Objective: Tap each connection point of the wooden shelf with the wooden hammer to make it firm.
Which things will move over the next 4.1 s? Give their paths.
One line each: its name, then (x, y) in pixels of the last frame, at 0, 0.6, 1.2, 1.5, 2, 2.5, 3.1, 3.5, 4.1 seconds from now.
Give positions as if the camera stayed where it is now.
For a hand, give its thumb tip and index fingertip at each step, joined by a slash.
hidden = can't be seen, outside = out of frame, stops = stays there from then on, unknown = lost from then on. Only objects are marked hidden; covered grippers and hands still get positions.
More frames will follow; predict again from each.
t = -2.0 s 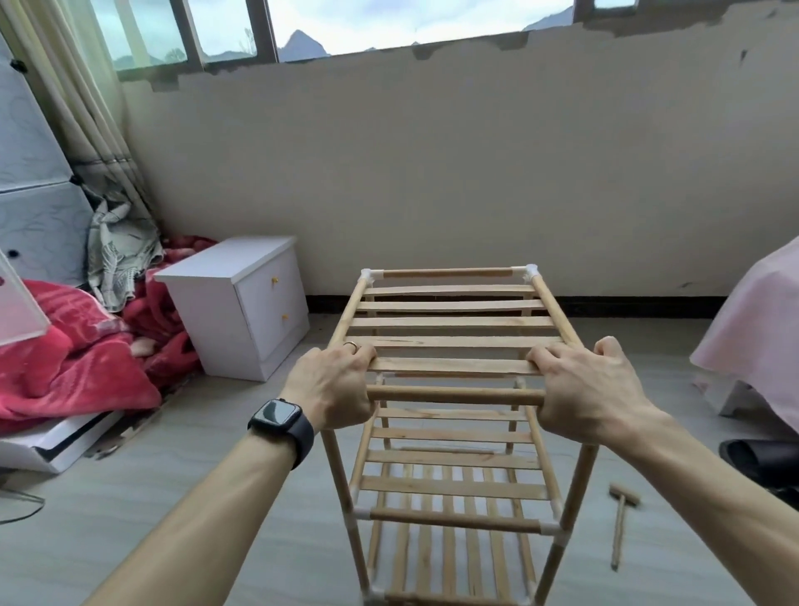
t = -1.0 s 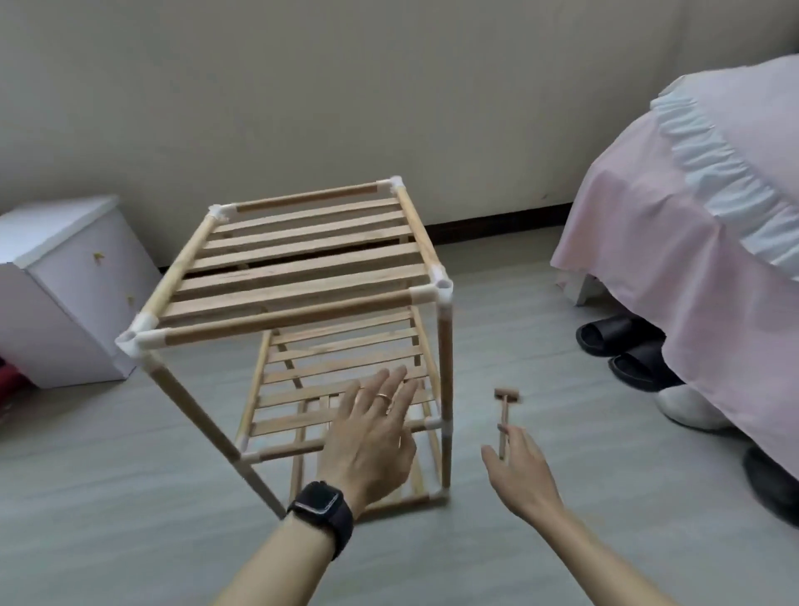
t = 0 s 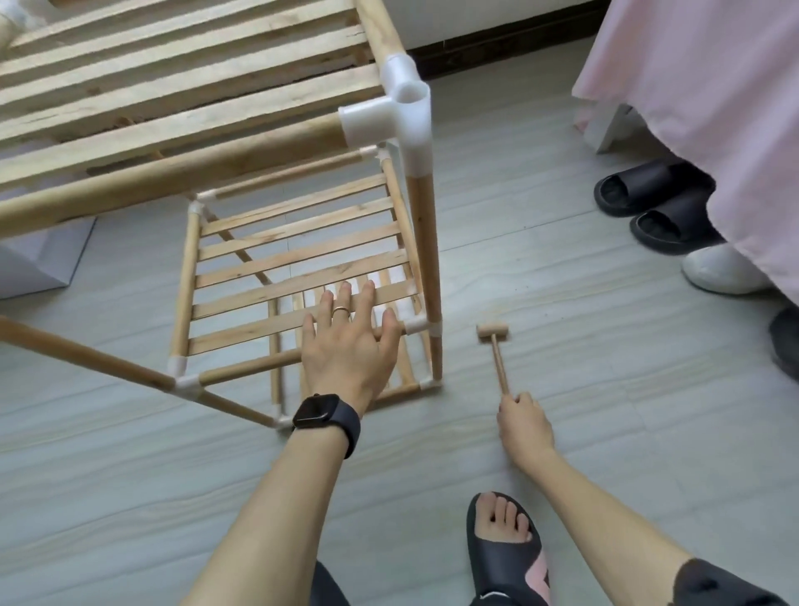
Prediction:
three-tier slatted wooden shelf: (281, 219) (281, 219) (281, 219) (281, 219) (281, 219) (281, 219) (281, 219) (261, 249) (262, 244)
small wooden mallet: (498, 356) (553, 233) (515, 68) outside outside outside outside outside outside
left hand: (388, 312)/(369, 283) (491, 257)/(473, 217) (369, 219)/(355, 158) (217, 52)/outside (216, 99)/(222, 66) outside/(303, 129) (318, 46)/(322, 57) (325, 127)/(312, 132) (332, 128)/(314, 130)
right hand: (513, 415)/(510, 406) (610, 369)/(579, 344) unknown

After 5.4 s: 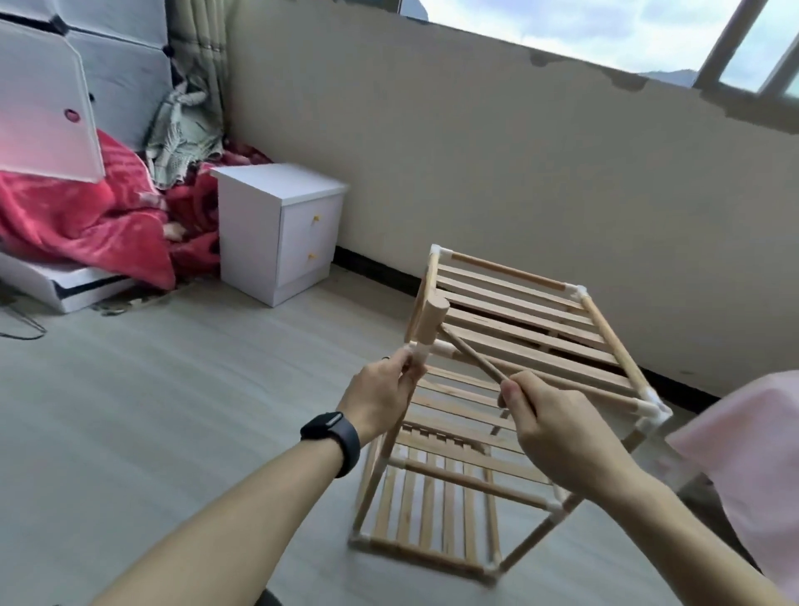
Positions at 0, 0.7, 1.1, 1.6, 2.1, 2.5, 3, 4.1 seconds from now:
three-tier slatted wooden shelf: (487, 406) (484, 412) (485, 412) (488, 413) (496, 410) (511, 422) (550, 449) (535, 442)
small wooden mallet: (464, 347) (467, 347) (472, 311) (507, 290) (515, 298) (610, 334) (660, 329) (623, 389)
left hand: (420, 360)/(417, 363) (419, 363)/(415, 365) (419, 364)/(415, 364) (411, 364)/(415, 364) (421, 313)/(447, 296) (471, 359)/(462, 345) (547, 417)/(537, 370) (466, 408)/(472, 365)
right hand: (502, 383)/(499, 408) (501, 378)/(504, 401) (516, 350)/(511, 374) (541, 332)/(530, 361) (526, 342)/(504, 370) (641, 362)/(621, 382) (746, 286)/(710, 301) (624, 302)/(615, 344)

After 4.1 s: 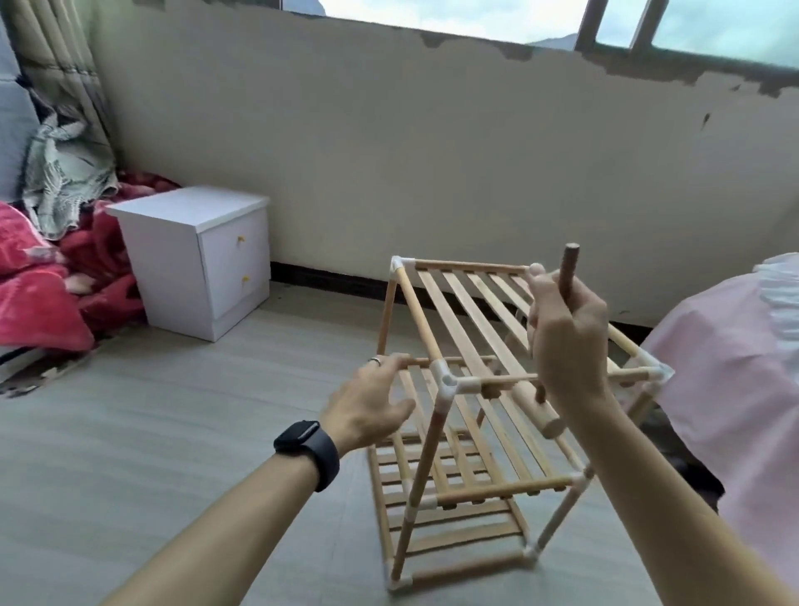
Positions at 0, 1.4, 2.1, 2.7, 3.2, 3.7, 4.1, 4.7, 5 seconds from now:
three-tier slatted wooden shelf: (493, 419) (382, 404) (375, 404) (378, 401) (374, 400) (417, 403) (414, 405) (407, 405) (407, 404)
small wooden mallet: (549, 356) (582, 346) (547, 363) (539, 374) (576, 327) (533, 331) (423, 358) (412, 358) (408, 359)
left hand: (419, 403)/(418, 359) (464, 363)/(421, 352) (462, 364)/(421, 353) (462, 365)/(423, 349) (458, 366)/(422, 348) (473, 358)/(493, 329) (378, 392)/(368, 382) (373, 391)/(371, 397) (372, 393)/(371, 397)
right hand: (534, 272)/(535, 315) (592, 385)/(579, 381) (590, 394)/(584, 431) (582, 391)/(591, 441) (608, 367)/(609, 422) (570, 374)/(552, 403) (477, 393)/(465, 420) (457, 379)/(471, 416) (457, 379)/(467, 412)

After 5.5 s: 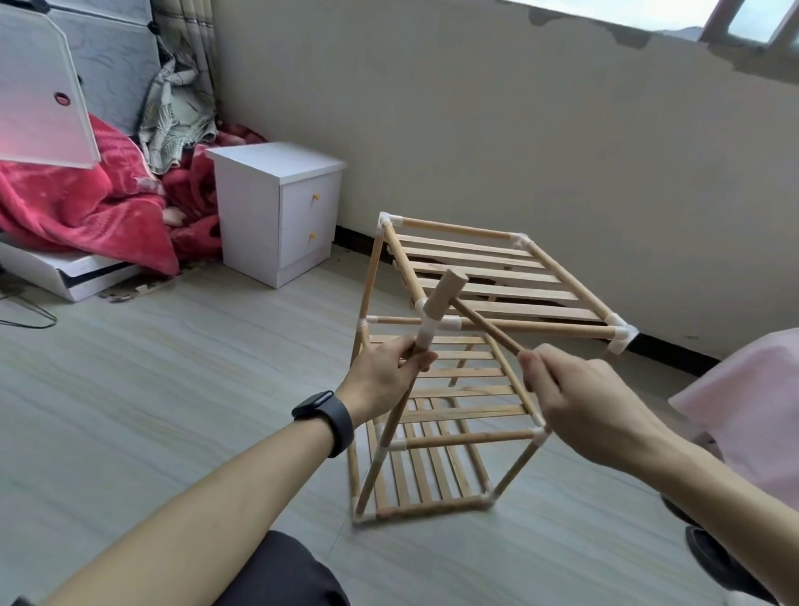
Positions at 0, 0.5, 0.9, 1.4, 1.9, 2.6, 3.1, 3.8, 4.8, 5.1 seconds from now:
three-tier slatted wooden shelf: (459, 365) (462, 365) (465, 372) (465, 371) (457, 361) (458, 366) (466, 366) (516, 384) (405, 407) (405, 409)
small wooden mallet: (477, 320) (480, 320) (553, 241) (528, 224) (469, 244) (453, 279) (564, 459) (583, 398) (512, 520) (500, 539)
left hand: (431, 349)/(428, 354) (433, 349)/(428, 356) (433, 349)/(427, 358) (435, 337)/(437, 333) (427, 347)/(428, 343) (425, 351)/(426, 351) (424, 358)/(425, 375) (545, 376)/(539, 368) (429, 439)/(419, 424) (420, 449)/(411, 432)
right hand: (521, 349)/(524, 383) (520, 348)/(526, 384) (558, 319)/(545, 350) (578, 202)/(554, 222) (505, 113)/(506, 165) (462, 175)/(464, 215) (574, 359)/(570, 392) (602, 285)/(577, 299) (551, 456)/(546, 463) (550, 472)/(535, 479)

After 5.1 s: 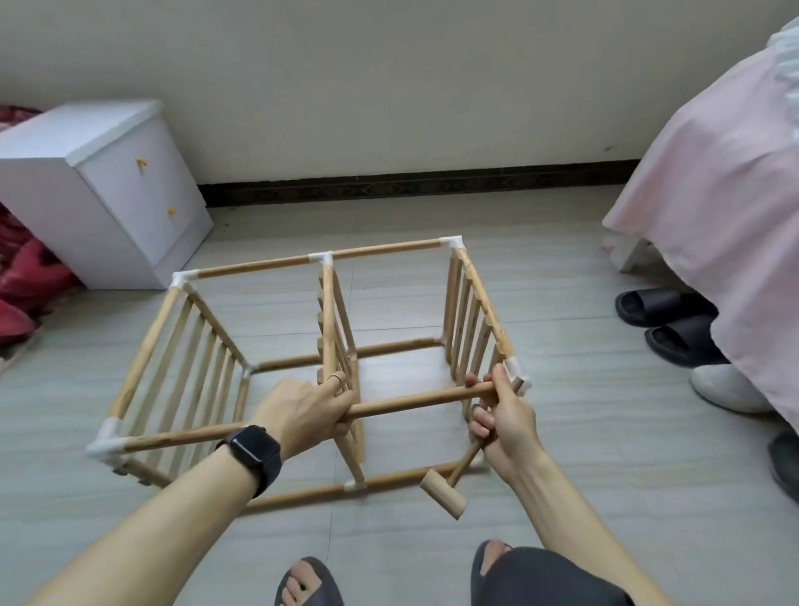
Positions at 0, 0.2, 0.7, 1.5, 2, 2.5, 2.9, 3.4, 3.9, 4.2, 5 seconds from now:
small wooden mallet: (467, 457) (471, 464) (592, 459) (572, 403) (561, 401) (563, 394) (602, 348) (562, 354) (518, 268) (508, 275) (504, 272)
left hand: (353, 411)/(340, 395) (354, 409)/(345, 392) (492, 374)/(469, 400) (473, 368)/(454, 398) (472, 370)/(454, 400) (475, 367)/(459, 404) (479, 361)/(461, 399) (476, 426)/(457, 453) (451, 291)/(441, 256) (453, 295)/(437, 263) (453, 299)/(435, 264)
right hand: (496, 366)/(484, 381) (495, 367)/(476, 386) (665, 447)/(615, 455) (614, 454)/(600, 434) (601, 439)/(602, 468) (603, 436)/(615, 466) (639, 420)/(630, 447) (596, 397)/(594, 441) (544, 294)/(530, 313) (534, 296)/(530, 319) (531, 287)/(535, 310)

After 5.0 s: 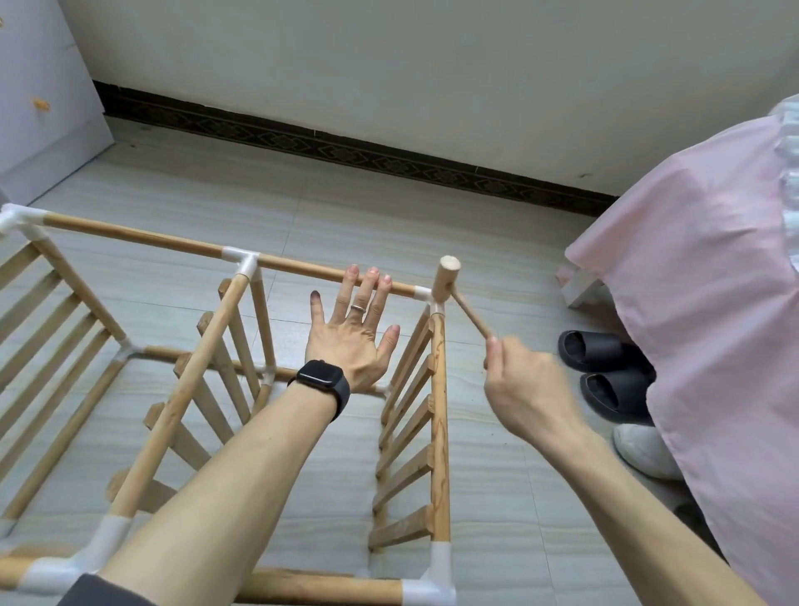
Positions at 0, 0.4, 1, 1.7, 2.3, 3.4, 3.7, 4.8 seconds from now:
three-tier slatted wooden shelf: (212, 387) (212, 387) (212, 387) (212, 387) (212, 387) (212, 387) (270, 379) (272, 367)
small wooden mallet: (464, 307) (474, 302) (271, 339) (223, 224) (238, 221) (291, 282) (412, 450) (250, 430)
left hand: (393, 323)/(381, 273) (380, 336)/(387, 275) (114, 447)/(136, 386) (104, 504)/(153, 425) (109, 501)/(152, 424) (182, 437)/(209, 373) (272, 399)/(275, 369) (202, 441)/(229, 404)
right hand: (494, 336)/(491, 363) (502, 337)/(486, 373) (311, 376)/(293, 407) (259, 263)/(256, 293) (275, 257)/(274, 297) (316, 325)/(313, 307) (424, 325)/(394, 350) (241, 357)/(228, 412)

